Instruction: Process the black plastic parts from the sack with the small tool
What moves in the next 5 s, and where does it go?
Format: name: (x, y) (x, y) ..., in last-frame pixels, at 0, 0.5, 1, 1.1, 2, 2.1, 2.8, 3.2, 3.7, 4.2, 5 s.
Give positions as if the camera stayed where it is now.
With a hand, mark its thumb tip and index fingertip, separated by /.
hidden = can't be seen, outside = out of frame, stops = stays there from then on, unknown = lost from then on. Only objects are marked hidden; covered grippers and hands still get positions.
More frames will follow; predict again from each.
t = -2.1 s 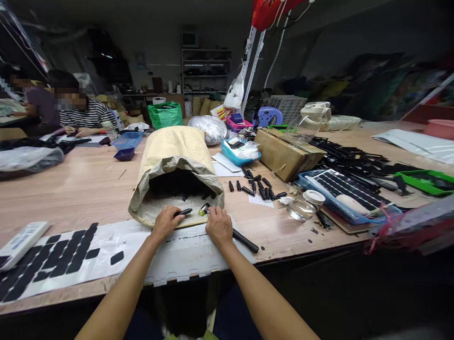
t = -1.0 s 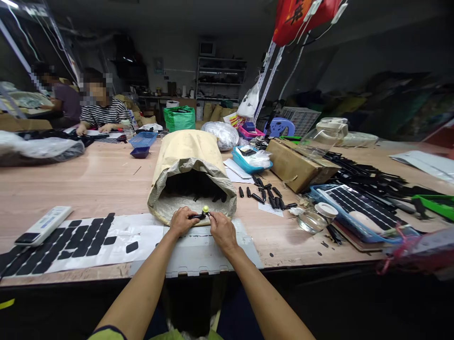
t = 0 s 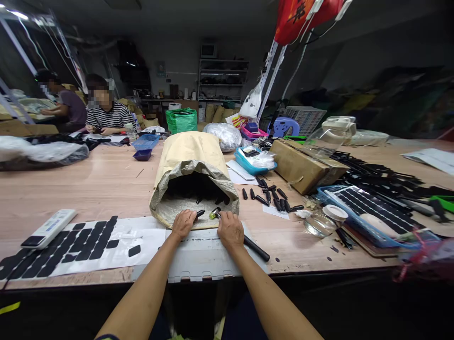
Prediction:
small yellow-tipped hammer with black handle: (238, 235) (238, 235) (238, 234) (238, 234) (237, 234) (237, 235) (237, 234) (237, 234) (238, 234) (223, 239) (231, 230)
black plastic part: hidden hidden hidden hidden hidden hidden (198, 200) (196, 218) stops
right hand: (221, 219)/(220, 215) (221, 219)/(220, 214) (221, 219)/(219, 215) (221, 219)/(219, 215) (222, 219)/(220, 216) (222, 219)/(220, 216) (221, 219)/(220, 215) (221, 219)/(220, 216) (229, 227)/(228, 220) (217, 227)/(214, 224) (223, 220)/(221, 216)

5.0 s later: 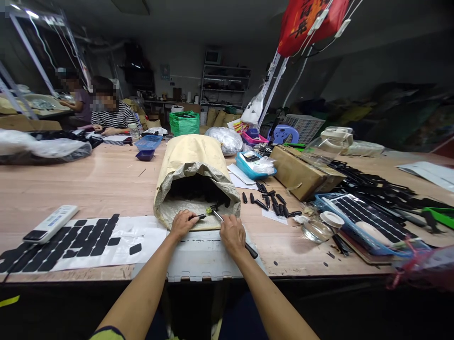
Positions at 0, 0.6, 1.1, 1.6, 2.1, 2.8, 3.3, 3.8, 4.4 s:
black plastic part: (197, 217) (194, 210) (196, 211) (206, 332) hidden hidden hidden hidden hidden
black plastic part: hidden hidden hidden hidden hidden hidden (192, 196) (198, 218) (199, 218)
left hand: (197, 217)/(197, 219) (191, 208)/(195, 215) (195, 211)/(193, 216) outside/(208, 334) (216, 333)/(215, 318) (201, 194)/(200, 192) (193, 196)/(197, 198) (197, 219)/(198, 216) (199, 221)/(199, 218)

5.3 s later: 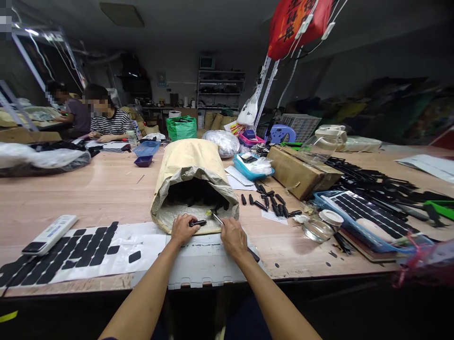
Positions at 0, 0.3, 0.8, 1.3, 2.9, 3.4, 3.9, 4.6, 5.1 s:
small yellow-tipped hammer with black handle: (233, 235) (232, 236) (232, 235) (232, 236) (231, 235) (232, 236) (231, 235) (231, 237) (224, 239)
black plastic part: (198, 223) (197, 223) (196, 222) (196, 223) (209, 326) hidden hidden hidden hidden
left hand: (198, 226)/(197, 222) (198, 226)/(197, 223) (196, 226)/(196, 222) (196, 226)/(196, 223) (214, 332)/(203, 333) (220, 323)/(223, 321) (195, 203)/(192, 202) (199, 224)/(199, 221) (200, 224)/(200, 221)

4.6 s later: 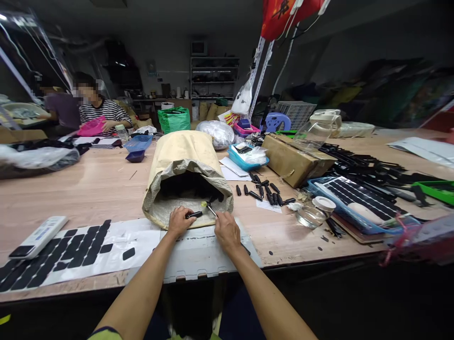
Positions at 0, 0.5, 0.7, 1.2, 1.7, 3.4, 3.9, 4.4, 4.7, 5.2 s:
small yellow-tipped hammer with black handle: (226, 229) (218, 231) (214, 232) (225, 226) (226, 226) (225, 225) (225, 226) (225, 225) (225, 225) (223, 229)
black plastic part: hidden hidden hidden hidden hidden hidden (183, 199) (178, 205) (194, 219) (194, 219)
right hand: (218, 217)/(214, 215) (213, 221)/(208, 218) (208, 223)/(204, 219) (217, 217)/(215, 214) stops

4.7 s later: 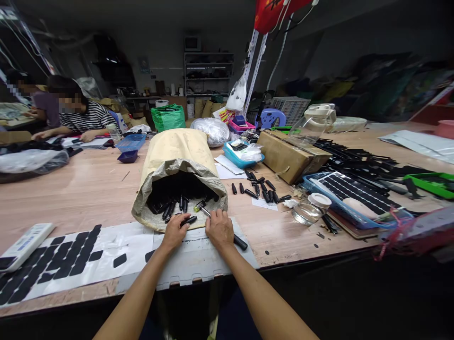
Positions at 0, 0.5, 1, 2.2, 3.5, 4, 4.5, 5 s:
small yellow-tipped hammer with black handle: (221, 226) (218, 230) (213, 236) (223, 227) stops
black plastic part: (188, 221) (189, 220) (190, 221) (173, 215) (179, 219) (182, 233) hidden hidden
left hand: (187, 224)/(191, 215) (189, 223)/(191, 218) (189, 223)/(192, 219) (173, 209)/(177, 211) (176, 220)/(181, 218) (183, 232)/(187, 230) unknown
right hand: (209, 218)/(211, 217) (212, 219)/(208, 216) (207, 227)/(202, 225) (213, 219)/(213, 217) stops

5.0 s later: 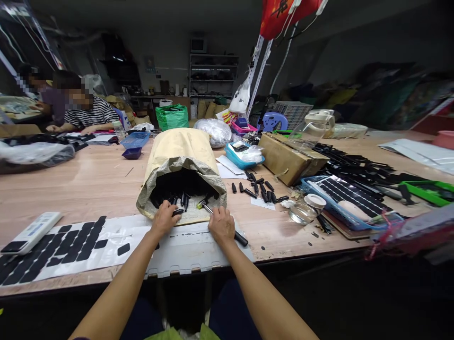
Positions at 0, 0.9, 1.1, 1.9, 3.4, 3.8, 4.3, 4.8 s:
small yellow-tipped hammer with black handle: (222, 222) (222, 223) (222, 222) (210, 232) (222, 223) stops
black plastic part: (177, 212) (176, 211) (187, 215) (188, 216) hidden hidden hidden hidden
black plastic part: hidden hidden hidden hidden (169, 204) (169, 204) (181, 205) (191, 215)
left hand: (180, 215)/(179, 210) (182, 209)/(182, 205) (188, 218)/(189, 212) (188, 219)/(189, 215) (193, 301)/(192, 292) (175, 207)/(177, 211) (180, 208)/(181, 205) (190, 218)/(190, 215)
right hand: (213, 214)/(213, 214) (213, 214)/(213, 214) (213, 215)/(212, 213) (204, 223)/(200, 220) (212, 215)/(212, 213) (212, 214)/(212, 213) (212, 215)/(212, 213) (214, 212)/(210, 210)

